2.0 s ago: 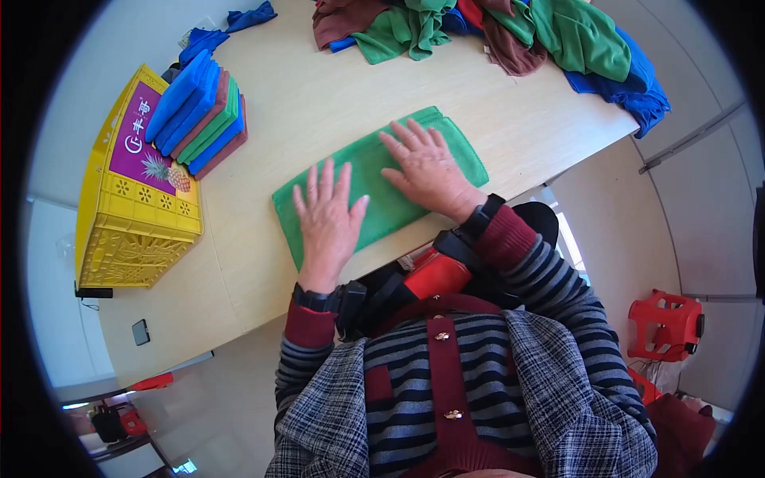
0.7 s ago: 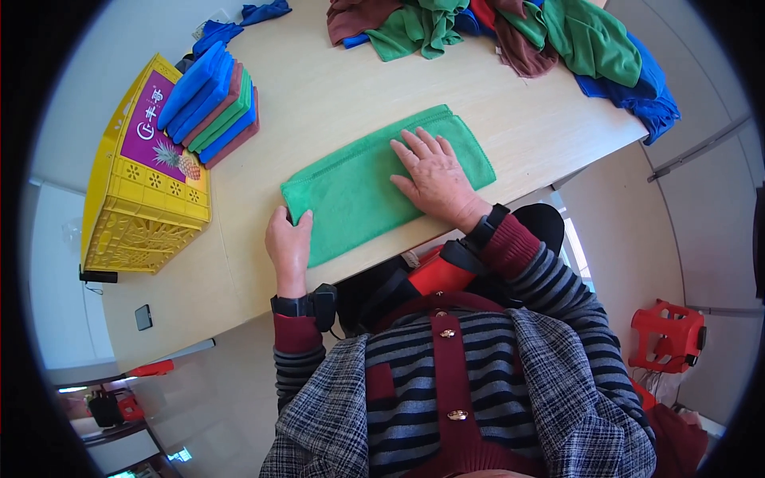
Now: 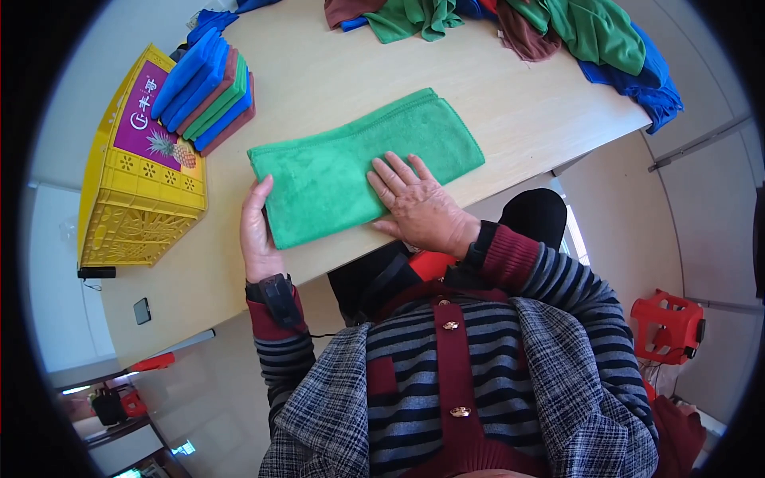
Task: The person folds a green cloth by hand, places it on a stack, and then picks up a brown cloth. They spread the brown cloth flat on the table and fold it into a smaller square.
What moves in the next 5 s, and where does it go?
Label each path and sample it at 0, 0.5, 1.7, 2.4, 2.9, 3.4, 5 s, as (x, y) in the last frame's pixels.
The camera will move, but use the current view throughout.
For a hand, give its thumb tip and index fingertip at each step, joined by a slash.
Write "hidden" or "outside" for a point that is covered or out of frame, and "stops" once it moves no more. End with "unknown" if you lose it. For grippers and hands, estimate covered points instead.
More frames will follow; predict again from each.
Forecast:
green cloth: (368, 167) (393, 149) (399, 150) (397, 152) (399, 150) (398, 149) (393, 161)
left hand: (267, 180)/(280, 167) (371, 107)/(364, 116) (380, 162)/(365, 130) (387, 177)/(366, 135) (402, 194)/(376, 143) (376, 198)/(376, 166) (436, 235)/(426, 193)

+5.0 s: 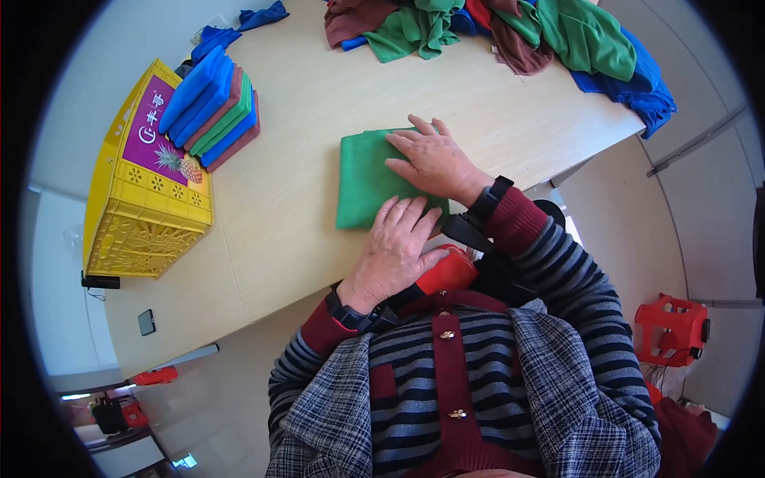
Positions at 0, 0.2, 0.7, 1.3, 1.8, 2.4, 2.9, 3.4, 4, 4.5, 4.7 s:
left hand: (435, 247)/(424, 207) (401, 205)/(385, 171) (405, 189)/(382, 149) (394, 178)/(365, 145) (412, 174)/(384, 140) (406, 197)/(377, 160) (407, 210)/(382, 169) (392, 213)/(371, 172) (385, 213)/(372, 176) (386, 211)/(369, 173) (388, 193)/(370, 160)
right hand: (393, 166)/(396, 135) (385, 180)/(392, 140) (393, 180)/(404, 138) (403, 166)/(411, 125) (398, 165)/(402, 128) (401, 178)/(403, 138) (402, 186)/(398, 151) (417, 172)/(416, 137) (383, 187)/(384, 151) (413, 163)/(415, 128) (408, 159)/(410, 123)

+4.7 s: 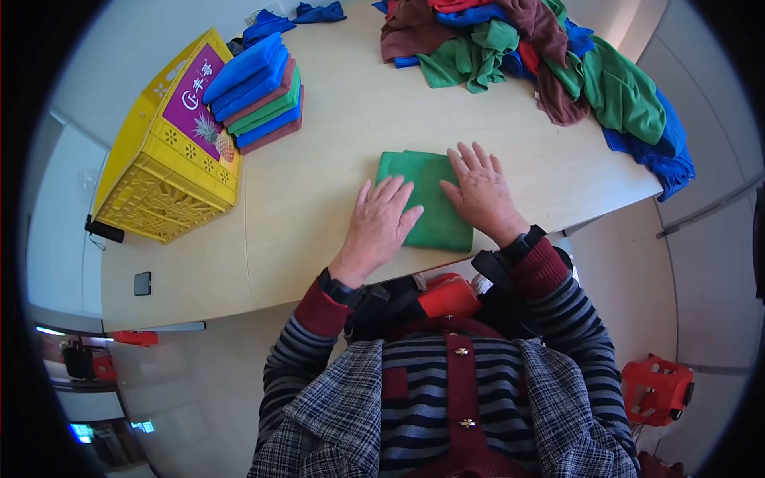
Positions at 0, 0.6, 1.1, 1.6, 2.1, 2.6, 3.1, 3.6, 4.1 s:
green cloth: (423, 200) (423, 200) (423, 200) (423, 200) (423, 200) (423, 199) (397, 203) stops
left hand: (419, 213)/(407, 178) (432, 192)/(413, 159) (420, 206)/(402, 172) (407, 214)/(395, 183) (405, 214)/(393, 183) (429, 246)/(428, 204) (351, 225)/(345, 194) (394, 231)/(377, 197) (403, 230)/(383, 195)
right hand: (442, 185)/(451, 151) (436, 184)/(445, 151) (433, 194)/(443, 158) (435, 213)/(435, 180) (459, 205)/(459, 173) (441, 177)/(442, 144) (439, 227)/(444, 190) (393, 210)/(393, 174) (422, 200)/(426, 164)

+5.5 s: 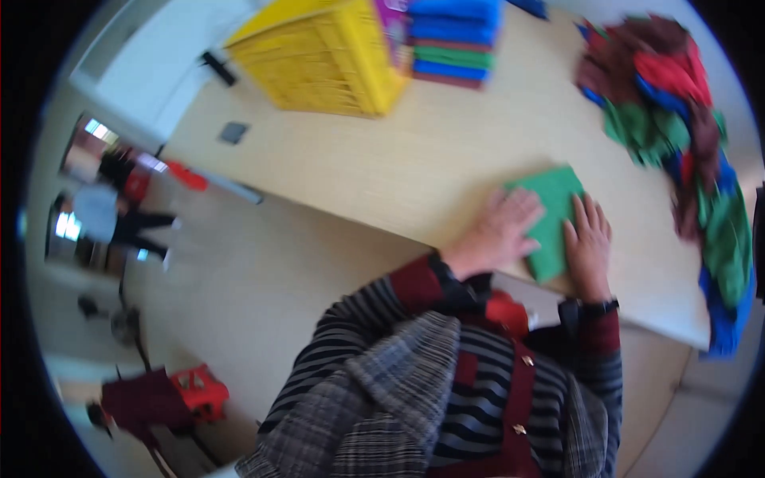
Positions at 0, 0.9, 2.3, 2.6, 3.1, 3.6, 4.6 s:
left hand: (533, 245)/(541, 209) (556, 230)/(561, 197) (551, 234)/(552, 197) (545, 233)/(548, 195) (529, 259)/(553, 232) (516, 212)/(522, 185) unknown
right hand: (571, 223)/(582, 197) (562, 220)/(582, 195) (553, 229)/(573, 202) (557, 233)/(577, 207) (578, 227)/(596, 204) (558, 239)/(579, 215) (568, 223)/(592, 201)

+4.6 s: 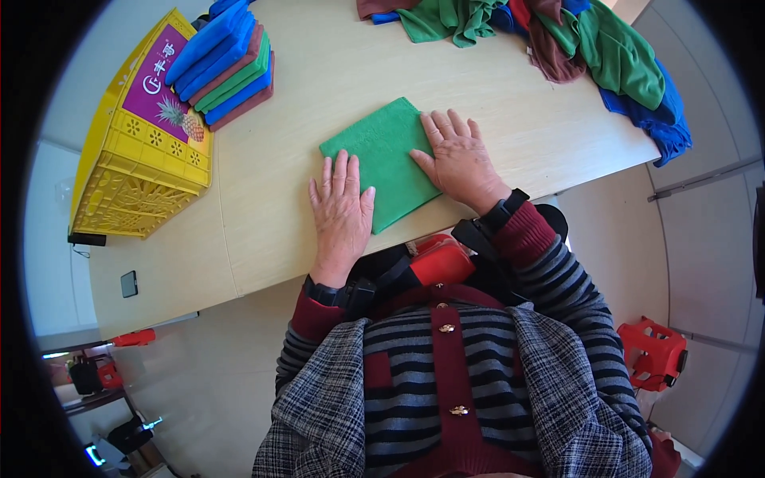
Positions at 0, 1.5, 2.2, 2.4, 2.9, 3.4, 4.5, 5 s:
right hand: (417, 153)/(428, 115) (387, 186)/(382, 150) (431, 177)/(425, 145) (443, 193)/(435, 169) (421, 149)/(418, 129) (395, 175)/(401, 133) (384, 169)/(380, 130) (404, 148)/(410, 111)

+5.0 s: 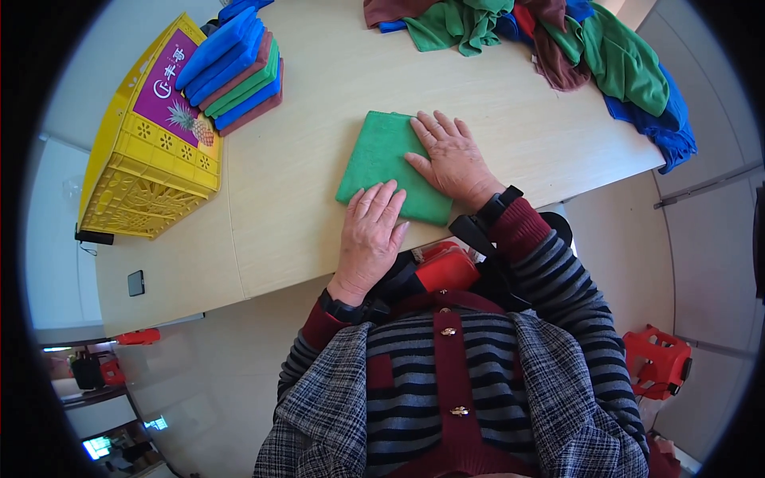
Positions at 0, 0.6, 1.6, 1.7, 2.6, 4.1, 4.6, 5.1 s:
green cloth: (402, 167) (402, 167) (402, 167) (402, 167) (402, 167) (365, 232) (240, 147) (215, 41)
left hand: (401, 227)/(403, 191) (400, 223)/(399, 194) (390, 188)/(387, 159) (391, 188)/(388, 158) (392, 189)/(384, 155) (350, 267)/(360, 250) (190, 137)/(205, 125) (190, 45)/(206, 45)
right hand: (409, 156)/(416, 119) (370, 183)/(363, 147) (389, 192)/(399, 151) (389, 195)/(399, 153) (438, 190)/(444, 152) (381, 244)/(369, 205) (473, 186)/(465, 167) (476, 190)/(476, 164)

